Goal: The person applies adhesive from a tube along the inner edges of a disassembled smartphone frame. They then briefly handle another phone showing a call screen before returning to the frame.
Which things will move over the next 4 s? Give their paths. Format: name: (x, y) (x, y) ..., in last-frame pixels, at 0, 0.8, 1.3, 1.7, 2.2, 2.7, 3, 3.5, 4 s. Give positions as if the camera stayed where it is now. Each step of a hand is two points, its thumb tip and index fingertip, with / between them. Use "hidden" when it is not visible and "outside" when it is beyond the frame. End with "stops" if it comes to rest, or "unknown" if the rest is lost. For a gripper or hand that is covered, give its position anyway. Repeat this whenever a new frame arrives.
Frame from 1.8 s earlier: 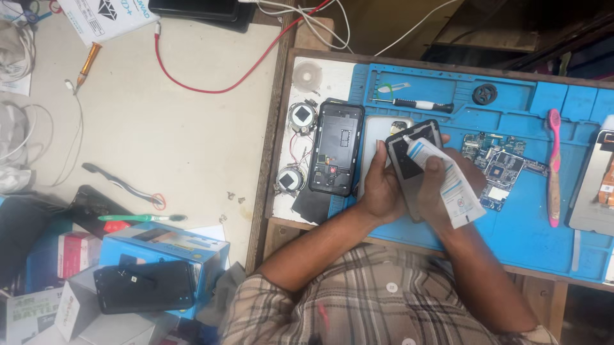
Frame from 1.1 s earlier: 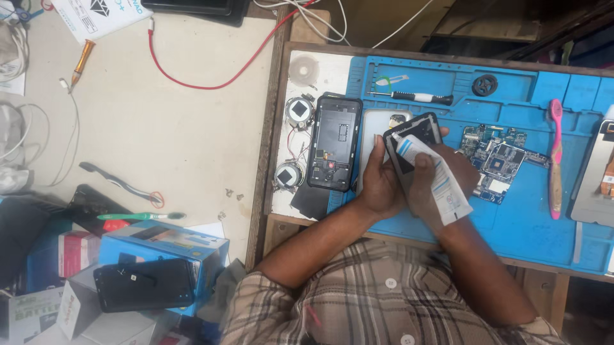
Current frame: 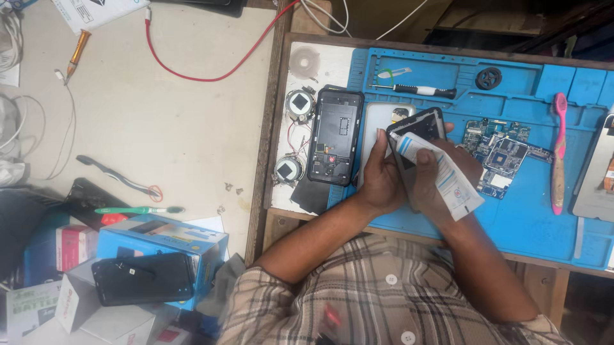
white and blue adhesive tube: (444, 174) (451, 171) (456, 170) (467, 169) (471, 166) (470, 166) (475, 168) (473, 167) (470, 167)
left hand: (378, 128)/(436, 124) (378, 128)/(439, 128) (381, 127)/(441, 128) (385, 129)/(448, 127) stops
right hand: (420, 148)/(416, 152) (426, 145)/(422, 145) (433, 145)/(423, 149) (441, 144)/(432, 141) (439, 143)/(433, 135) (443, 144)/(439, 137) (445, 146)/(438, 136) (444, 146)/(436, 143) (443, 146)/(435, 148)

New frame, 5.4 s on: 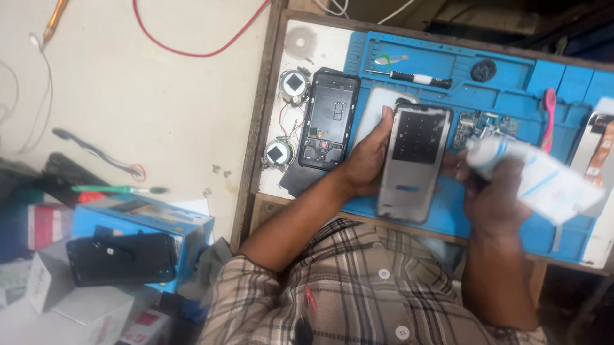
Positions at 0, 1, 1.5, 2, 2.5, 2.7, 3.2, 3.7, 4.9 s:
black and silver smartphone frame: (414, 163) (423, 129) (418, 136) (420, 137) stops
white and blue adhesive tube: (533, 178) (481, 183) (421, 174) (411, 167) (413, 168) (411, 167) (410, 165) (409, 162) (411, 160)
left hand: (384, 110)/(443, 127) (389, 102)/(438, 114) (387, 108)/(416, 126) (387, 113)/(414, 129) (388, 115)/(413, 131) (390, 113)/(415, 128) stops
right hand: (515, 158)/(474, 154) (464, 152)/(452, 135) (390, 153)/(394, 145) (389, 147)/(393, 149) (391, 144)/(395, 150) (391, 142)/(396, 148) (392, 144)/(394, 144) (393, 141)/(397, 139) (397, 138)/(404, 140)

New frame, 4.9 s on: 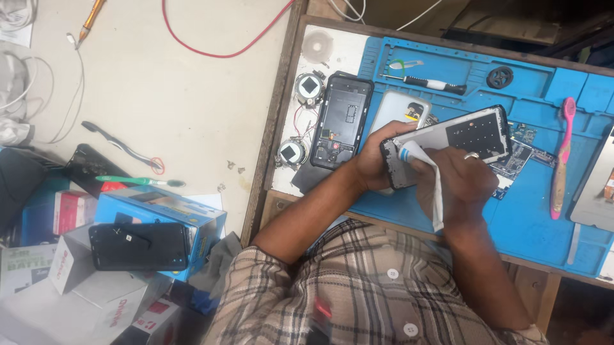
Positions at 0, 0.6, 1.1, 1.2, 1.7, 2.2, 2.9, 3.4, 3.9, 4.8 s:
white and blue adhesive tube: (432, 174) (440, 172) (452, 180) (444, 181) (438, 180) (450, 180) (448, 178) (454, 172) (447, 174) (463, 179)
right hand: (418, 150)/(425, 153) (421, 149)/(433, 150) (433, 150)/(441, 164) (423, 154)/(430, 161) (417, 151)/(425, 160) (431, 148)/(439, 161) (432, 148)/(442, 159) (441, 144)/(453, 154) (435, 153)/(447, 154) (438, 146)/(458, 153)

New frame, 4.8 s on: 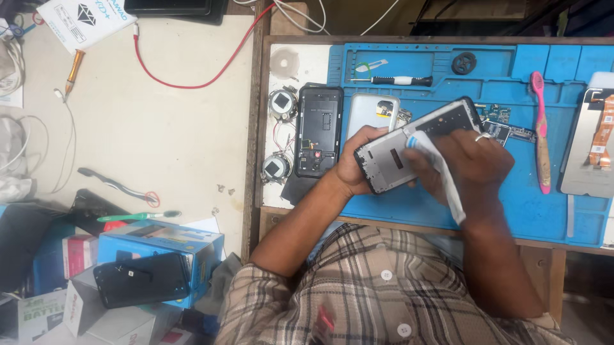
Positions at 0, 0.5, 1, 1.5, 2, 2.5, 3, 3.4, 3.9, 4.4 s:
white and blue adhesive tube: (442, 172) (465, 164) (452, 170) (454, 169) (463, 163) (478, 159) (495, 156) (487, 159) (472, 165) (489, 160)
right hand: (412, 144)/(433, 148) (433, 135)/(457, 155) (420, 139)/(437, 141) (422, 140)/(439, 140) (435, 131)/(452, 139) (452, 128)/(468, 139) (469, 125)/(480, 138) (459, 126)/(476, 141) (445, 131)/(462, 139) (462, 127)/(479, 139)

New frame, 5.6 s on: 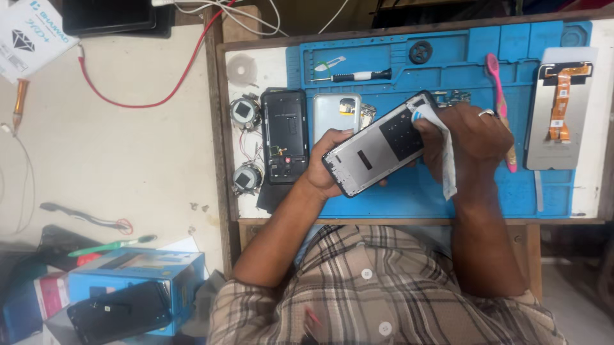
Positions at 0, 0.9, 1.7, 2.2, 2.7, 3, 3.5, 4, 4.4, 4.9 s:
black and silver smartphone frame: (384, 144) (383, 144) (381, 142) (369, 129) (346, 106) (313, 110) (296, 105) (303, 110) (304, 110) (308, 112)
white and blue adhesive tube: (445, 146) (457, 141) (476, 164) (538, 149) (513, 160) (423, 204) (372, 208) (371, 205) (372, 202) (367, 203)
left hand: (344, 130)/(388, 139) (345, 129)/(400, 131) (340, 130)/(395, 128) (324, 118)/(378, 116) (292, 111)/(349, 85) (276, 108)/(320, 75) (241, 118)/(322, 76) (254, 132)/(333, 82) (258, 132)/(334, 82) (260, 133)/(336, 85)
right hand: (417, 115)/(438, 127) (429, 108)/(444, 117) (440, 134)/(449, 135) (540, 121)/(498, 134) (492, 135)/(468, 135) (391, 175)/(392, 180) (342, 180)/(349, 184) (342, 178)/(352, 185) (341, 174)/(352, 182) (338, 180)/(349, 182)

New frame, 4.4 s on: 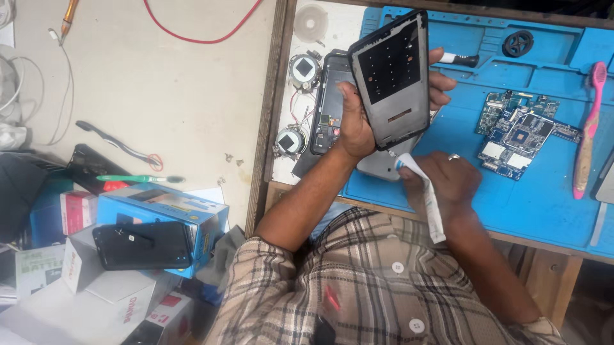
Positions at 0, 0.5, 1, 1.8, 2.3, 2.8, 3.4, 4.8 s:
black and silver smartphone frame: (391, 80) (395, 84) (395, 83) (397, 81) (398, 81) (398, 81) (399, 77) (404, 77)
white and blue adhesive tube: (427, 192) (422, 192) (422, 190) (428, 189) (428, 187) (428, 188) (462, 184) (447, 174)
left hand: (340, 93)/(429, 58) (341, 95)/(431, 61) (342, 95)/(432, 60) (348, 91)/(434, 60) (346, 92)/(435, 59) (347, 93)/(434, 60) (349, 85)/(429, 56) (355, 81)/(430, 56)
right hand: (402, 157)/(410, 167) (396, 162)/(408, 166) (397, 160)/(407, 165) (405, 157)/(414, 165) (408, 155)/(415, 162) (407, 156)/(416, 163) (433, 149)/(435, 158) (418, 142)/(427, 158)

